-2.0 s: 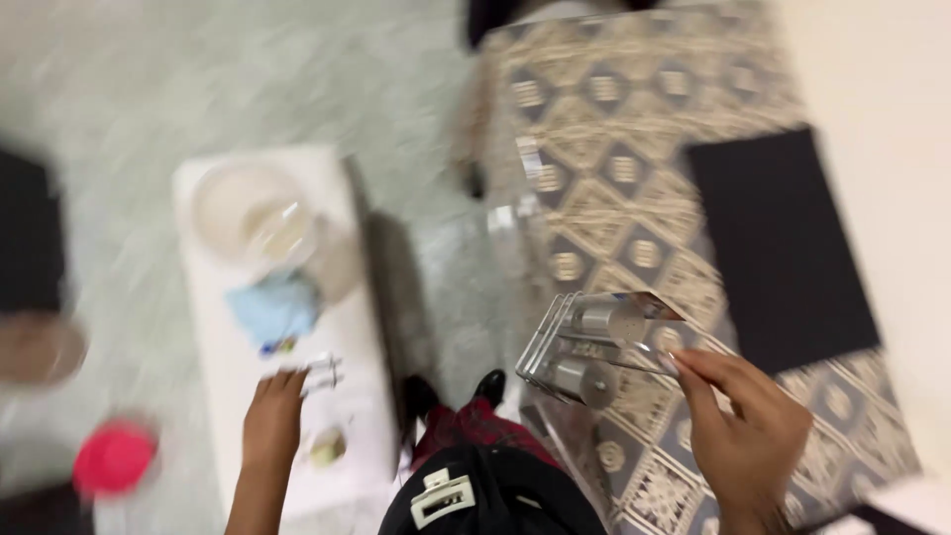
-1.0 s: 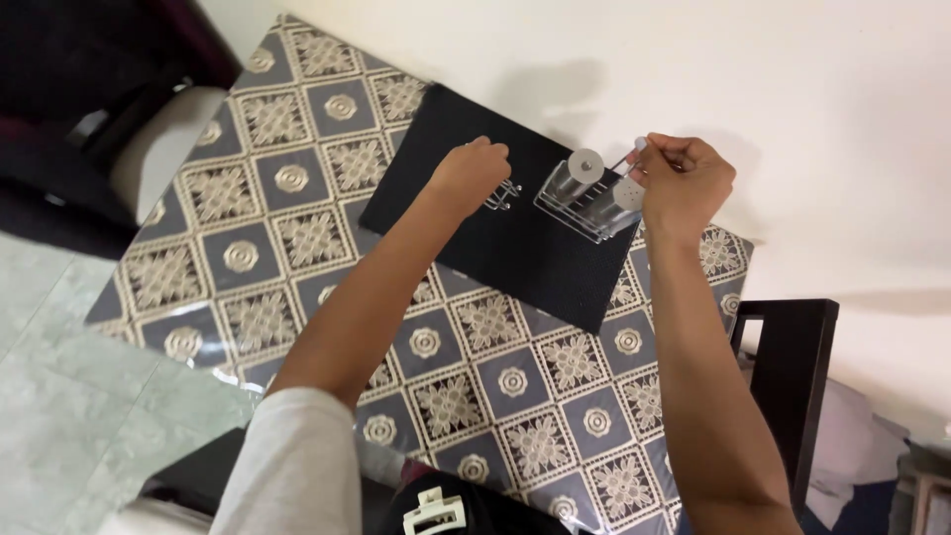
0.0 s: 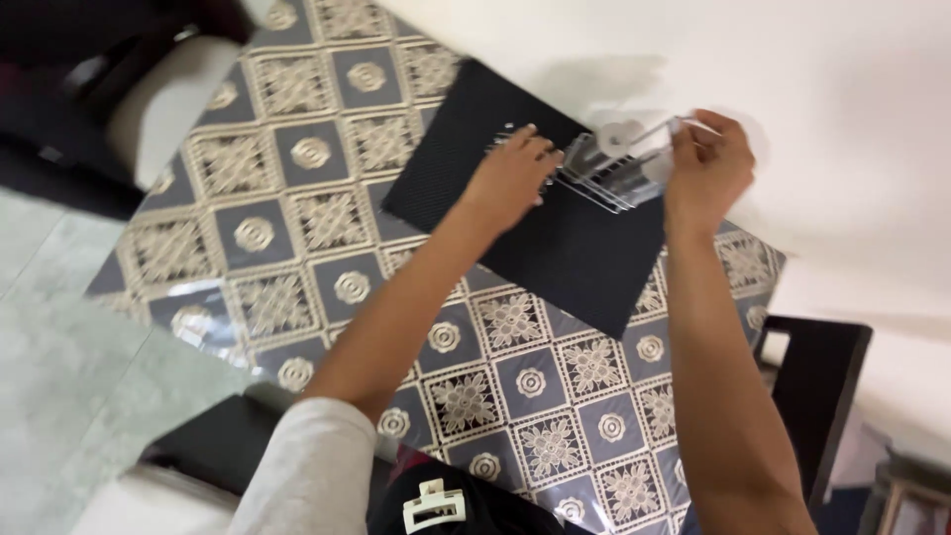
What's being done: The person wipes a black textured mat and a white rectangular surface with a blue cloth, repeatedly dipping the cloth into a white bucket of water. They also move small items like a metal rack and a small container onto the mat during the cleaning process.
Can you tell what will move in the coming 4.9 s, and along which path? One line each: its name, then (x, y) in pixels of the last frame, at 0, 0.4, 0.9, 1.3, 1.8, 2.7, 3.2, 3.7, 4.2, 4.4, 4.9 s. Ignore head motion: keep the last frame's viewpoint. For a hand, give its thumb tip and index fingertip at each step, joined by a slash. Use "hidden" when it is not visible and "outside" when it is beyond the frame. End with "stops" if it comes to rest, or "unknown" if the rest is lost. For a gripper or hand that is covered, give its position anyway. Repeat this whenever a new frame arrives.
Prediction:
metal caddy with salt and pepper shakers: (612, 166) (602, 139) stops
small pale green and tan container: outside outside outside outside outside outside (524, 316) (568, 223) (558, 219) stops
keys with blue and green tags: outside outside outside outside outside (406, 459) (600, 266) (588, 250) stops
left hand: (535, 201)/(556, 157) (451, 360)/(439, 329) outside outside outside outside (512, 330)/(521, 308) (548, 232)/(581, 199) (473, 305)/(477, 275) (408, 421)/(400, 403) outside
right hand: (676, 130)/(693, 118) (506, 296)/(511, 297) outside outside outside (379, 480)/(363, 471) (578, 281)/(588, 259) (589, 267)/(591, 236) (556, 296)/(560, 285) (485, 354)/(479, 359) outside

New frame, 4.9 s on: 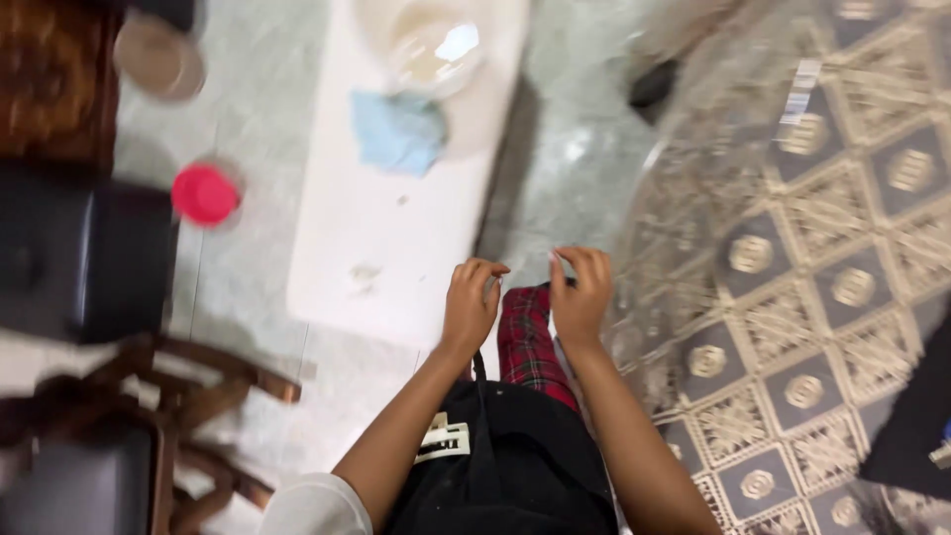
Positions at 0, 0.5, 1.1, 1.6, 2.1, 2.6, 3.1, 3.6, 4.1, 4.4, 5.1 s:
small coin: (401, 199) (401, 199) hidden hidden outside outside outside hidden hidden hidden hidden
crumpled white tissue: (363, 278) (363, 278) (465, 287) (590, 298) (941, 357) (947, 335) hidden hidden hidden hidden (147, 398)
light blue cloth: (398, 132) (398, 132) (398, 132) (398, 132) (398, 132) (398, 132) (398, 132) (398, 132) (419, 132) (389, 158) (135, 351)
translucent white bucket: (419, 37) (419, 37) (419, 37) (419, 37) (419, 37) (419, 37) (419, 37) (419, 37) (456, 18) (454, 21) (219, 254)
left hand: (498, 285)/(508, 275) (369, 313)/(368, 297) (360, 287)/(369, 271) (620, 312)/(628, 309) outside outside (726, 238)/(732, 253) (441, 189)/(411, 168) (422, 164)/(405, 146) (357, 185)/(349, 176) (84, 394)/(86, 395)
right hand: (556, 256)/(556, 254) (387, 213)/(377, 199) (418, 235)/(417, 229) (733, 340)/(744, 337) outside outside (876, 332)/(903, 333) (513, 183)/(522, 171) (463, 71)/(477, 84) (462, 94)/(478, 95) (247, 313)/(261, 280)

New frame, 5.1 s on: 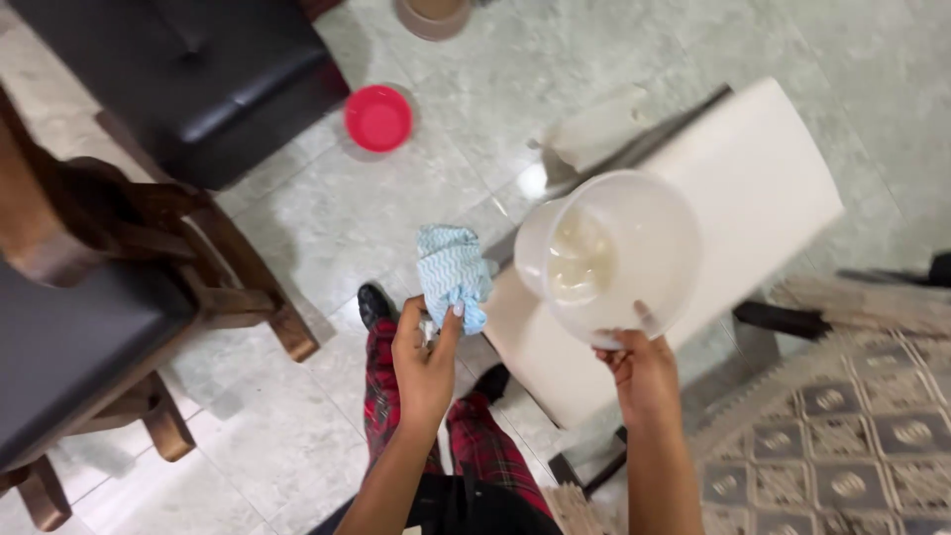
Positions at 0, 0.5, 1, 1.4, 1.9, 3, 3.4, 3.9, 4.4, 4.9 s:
crumpled white tissue: (428, 330) (109, 188) (47, 130) (55, 146) (147, 146) (575, 142) (636, 175) hidden hidden hidden
light blue cloth: (453, 276) (188, 159) (126, 110) (128, 129) (199, 131) (562, 271) (567, 300) (592, 326) (637, 335) (765, 215)
translucent white bucket: (614, 259) (341, 113) (252, 22) (255, 15) (251, 27) (251, 27) (251, 27) hidden hidden hidden
left hand: (458, 308)/(451, 308) (140, 165)/(140, 165) (66, 106)/(59, 107) (75, 121)/(70, 124) (172, 126)/(168, 134) (584, 147)/(598, 150) (640, 181)/(646, 194) (657, 206)/(667, 222) (663, 168)/(676, 157) (676, 110)/(685, 127)
right hand: (619, 332)/(631, 307) (347, 167)/(368, 150) (262, 57)/(277, 48) (259, 46)/(286, 51) (280, 51)/(310, 69) (587, 258)/(578, 263) (594, 309)/(584, 312) (615, 306)/(623, 349) (666, 323)/(683, 356) (814, 190)/(821, 223)

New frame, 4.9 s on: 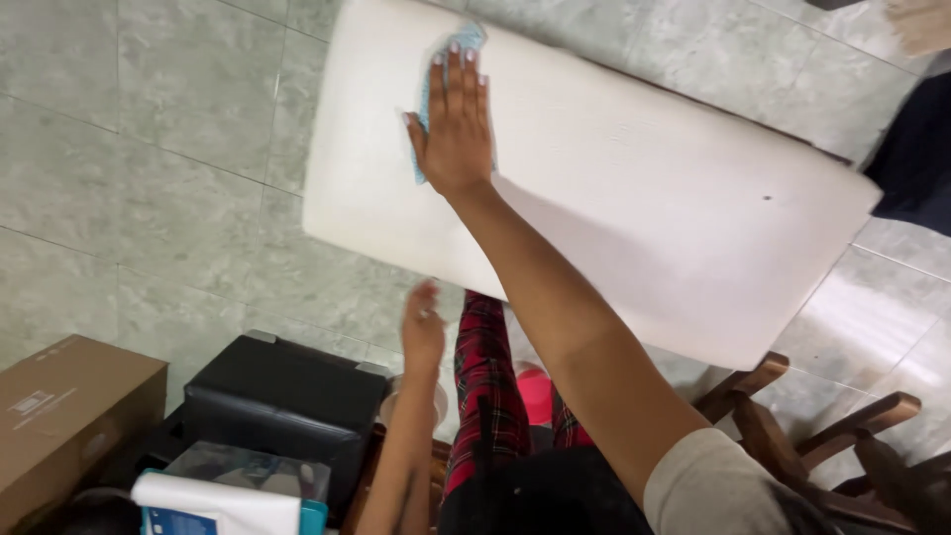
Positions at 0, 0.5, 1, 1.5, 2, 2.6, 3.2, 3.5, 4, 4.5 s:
light blue cloth: (446, 104) (543, 237) (598, 243) (615, 232) (717, 250) (728, 150) outside outside outside (832, 75)
white cushioned bench: (580, 186) (580, 186) (580, 186) (580, 186) (580, 186) (619, 103) outside outside outside outside
left hand: (430, 316)/(431, 285) (322, 226)/(319, 175) (305, 227)/(311, 177) (320, 233)/(314, 175) (324, 210)/(319, 152) (548, 91)/(625, 41) outside outside outside outside
right hand: (405, 115)/(436, 63) (526, 255)/(549, 224) (565, 243)/(617, 228) (584, 240)/(621, 213) (695, 252)/(740, 234) (704, 156)/(754, 120) (787, 6)/outside outside outside (787, 72)/(857, 59)

